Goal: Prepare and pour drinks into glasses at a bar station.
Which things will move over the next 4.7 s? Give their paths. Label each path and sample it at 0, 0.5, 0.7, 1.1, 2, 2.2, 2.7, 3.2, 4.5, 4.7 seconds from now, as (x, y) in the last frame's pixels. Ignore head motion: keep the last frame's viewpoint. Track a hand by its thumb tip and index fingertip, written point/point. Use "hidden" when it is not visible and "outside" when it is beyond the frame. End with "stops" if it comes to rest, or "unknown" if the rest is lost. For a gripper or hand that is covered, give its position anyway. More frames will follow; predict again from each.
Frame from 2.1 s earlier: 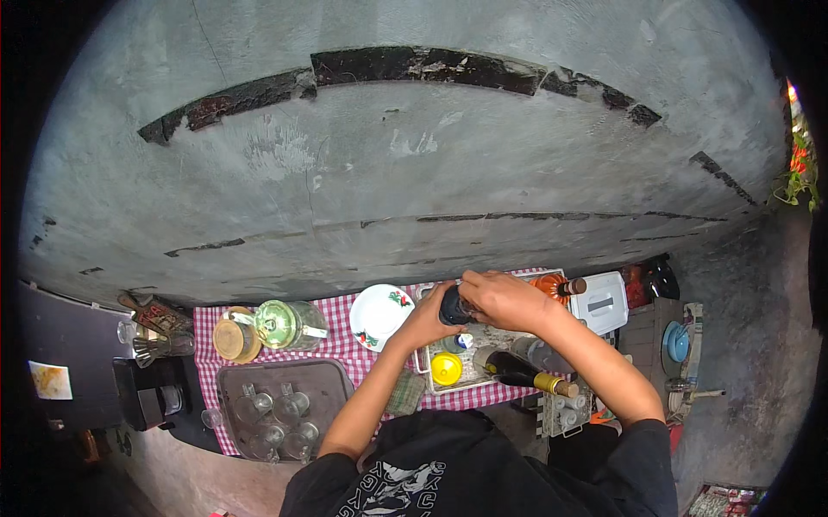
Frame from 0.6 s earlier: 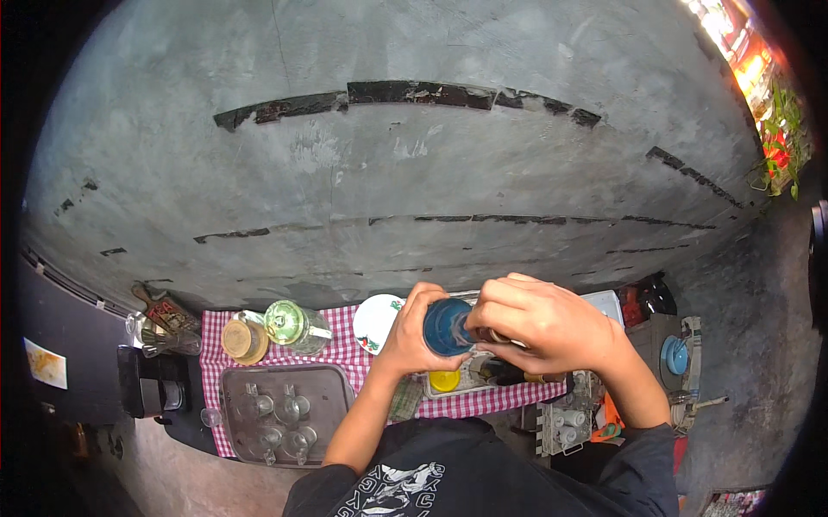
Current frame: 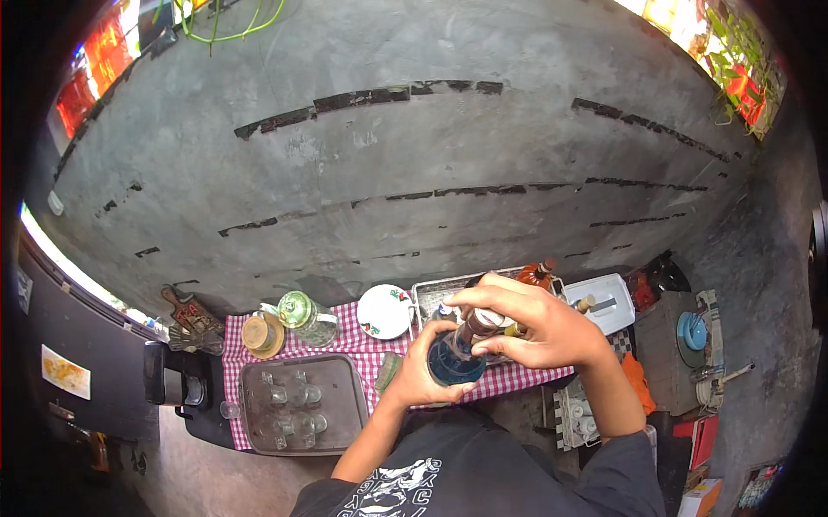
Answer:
blue liquor bottle: (461, 353) (520, 431) (528, 462) (516, 484) outside outside outside (236, 491) (187, 404) (179, 397)
left hand: (472, 388)/(457, 328) (519, 457)/(502, 404) (527, 484)/(512, 437) (520, 505)/(505, 463) outside/(354, 508) outside/(319, 512) outside/(270, 505) (259, 509)/(238, 474) (196, 432)/(197, 392) (190, 424)/(188, 385)
right hand: (479, 357)/(452, 307) (530, 450)/(526, 390) (536, 483)/(533, 434) (528, 495)/(528, 462) outside/(347, 516) outside/(313, 511) outside/(256, 509) (227, 487)/(220, 470) (180, 419)/(181, 385) (170, 412)/(174, 376)

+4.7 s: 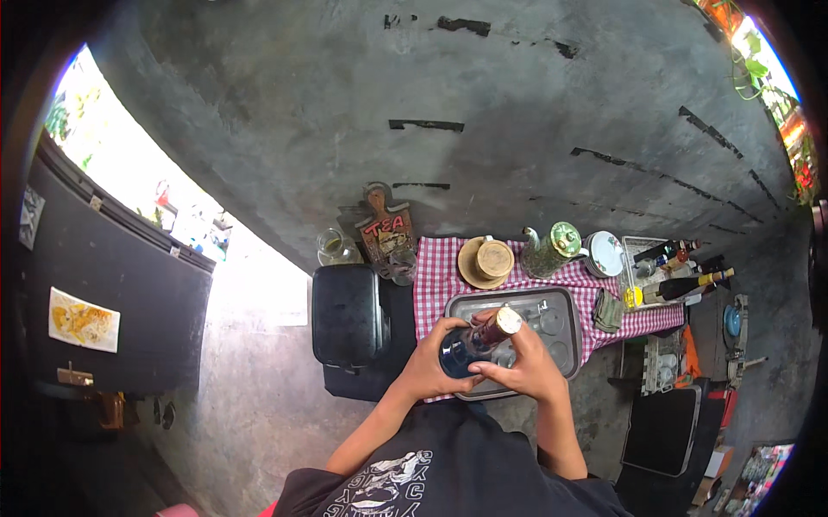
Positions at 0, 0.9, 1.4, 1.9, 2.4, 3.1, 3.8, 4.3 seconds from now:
blue liquor bottle: (468, 348) (449, 313) (446, 303) (440, 304) (436, 305) (421, 303) stops
left hand: (477, 383)/(464, 328) (451, 352)/(435, 273) (441, 328)/(436, 274) (429, 328)/(432, 280) (433, 321)/(436, 284) (404, 316)/(405, 286) (428, 423)/(427, 413) (428, 428)/(424, 425)
right hand: (471, 373)/(483, 316) (428, 334)/(452, 292) (430, 320)/(443, 287) (426, 315)/(436, 289) (425, 318)/(432, 291) (441, 354)/(454, 327) (470, 451)/(481, 445) (476, 455)/(480, 457)

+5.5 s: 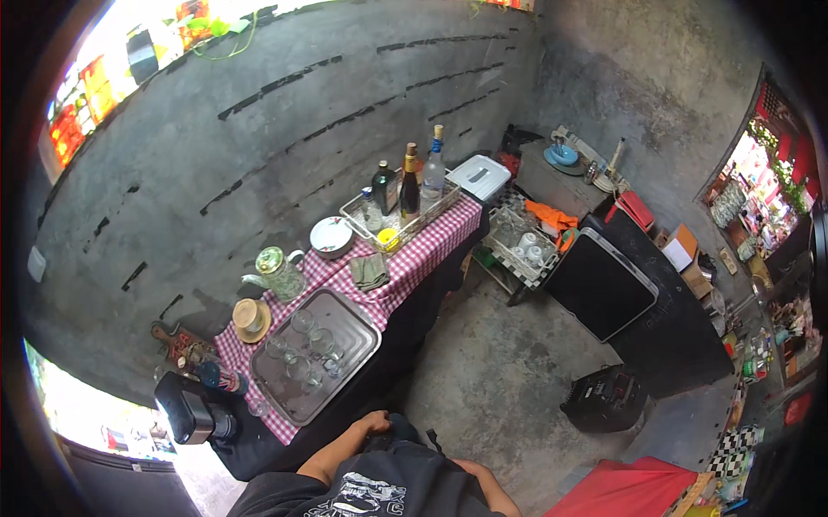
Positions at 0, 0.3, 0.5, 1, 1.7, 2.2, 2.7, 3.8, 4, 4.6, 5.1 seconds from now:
left hand: (390, 426)/(388, 422) (408, 410)/(407, 404) (410, 399)/(408, 397) (410, 389)/(408, 393) (407, 378)/(406, 385) (430, 321)/(421, 326) (447, 318)/(439, 324) (452, 287)/(447, 299) (463, 245)/(453, 248) (440, 112)/(434, 105) (416, 162)/(409, 159)
right hand: (444, 460)/(437, 462) (468, 457)/(459, 456) (481, 444)/(472, 444) (472, 390)/(468, 403) (492, 347)/(499, 357) (493, 343)/(491, 354) (502, 314)/(502, 320) (492, 246)/(494, 251) (483, 214)/(482, 218) (433, 169)/(417, 157) (420, 181)/(401, 168)

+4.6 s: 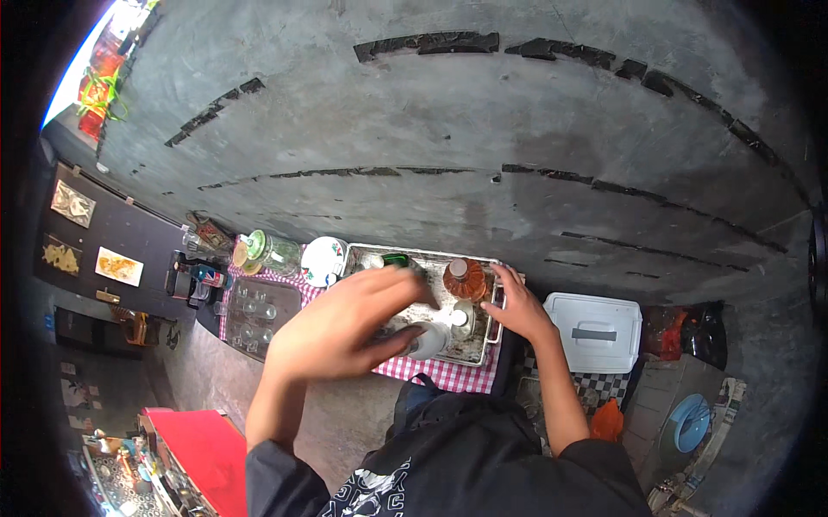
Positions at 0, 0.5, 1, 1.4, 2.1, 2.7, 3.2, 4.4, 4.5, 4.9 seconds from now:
amber ribbed liquor bottle with brown cap: (463, 279) (468, 279) (467, 286) (472, 287) (468, 280) (505, 315) (507, 385) (368, 458) (349, 463) (306, 459)
left hand: (412, 334)/(424, 305) (460, 283)/(472, 261) (458, 286)/(467, 272) (464, 284)/(482, 270) (457, 275)/(483, 264) (490, 314)/(518, 294) (507, 395)/(531, 367) (325, 448)/(324, 442) (299, 450)/(297, 437) (251, 462)/(273, 440)
right hand: (486, 306)/(495, 265) (461, 298)/(468, 253) (457, 296)/(458, 267) (464, 298)/(463, 272) (462, 294)/(457, 263) (486, 318)/(488, 260) (535, 337)/(489, 309) (426, 447)/(401, 411) (409, 449)/(385, 417) (359, 444)/(339, 421)

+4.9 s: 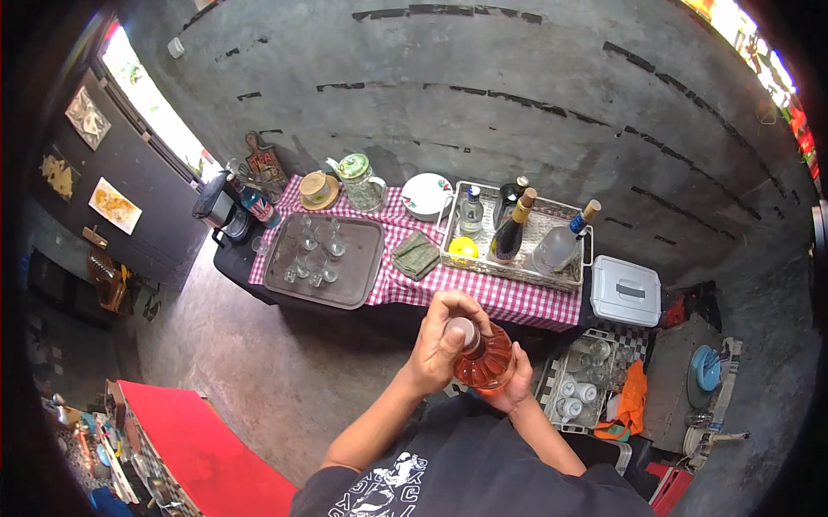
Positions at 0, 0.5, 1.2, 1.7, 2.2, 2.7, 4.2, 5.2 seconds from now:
amber ribbed liquor bottle with brown cap: (480, 355) (446, 338) (400, 279) (379, 268) (355, 282) (323, 286) (230, 327) (209, 289)
left hand: (465, 333)/(477, 309) (449, 331)/(439, 328) (402, 255)/(389, 265) (378, 243)/(366, 249) (341, 266)/(342, 261) (289, 253)/(314, 252) (195, 318)/(211, 305) (180, 278)/(191, 266)
right hand: (519, 340)/(482, 327) (488, 317)/(452, 316) (427, 269)/(400, 276) (411, 263)/(387, 263) (395, 284)/(372, 279) (366, 289)/(348, 283) (270, 327)/(259, 314) (244, 291)/(237, 284)

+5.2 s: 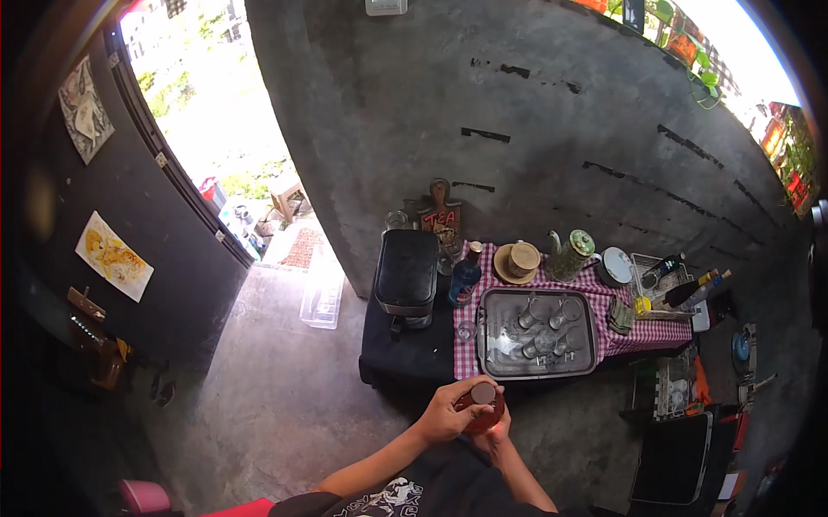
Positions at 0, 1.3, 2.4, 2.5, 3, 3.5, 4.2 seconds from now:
amber ribbed liquor bottle with brown cap: (481, 407) (446, 351) (444, 342) (446, 342) (452, 345) (454, 340) (446, 333)
small clear shot glass: (466, 332) (466, 332) (468, 325) (469, 324) (467, 314) stops
left hand: (491, 411)/(495, 387) (458, 345)/(448, 352) (463, 345)/(452, 345) (465, 347)/(454, 346) (467, 351)/(459, 344) (460, 347)/(465, 324) (445, 344)/(462, 328)
right hand: (503, 392)/(476, 387) (470, 359)/(473, 350) (466, 342)/(472, 317) (467, 340)/(474, 315) (475, 332)/(478, 323) (458, 359)/(468, 322) (435, 357)/(430, 332)

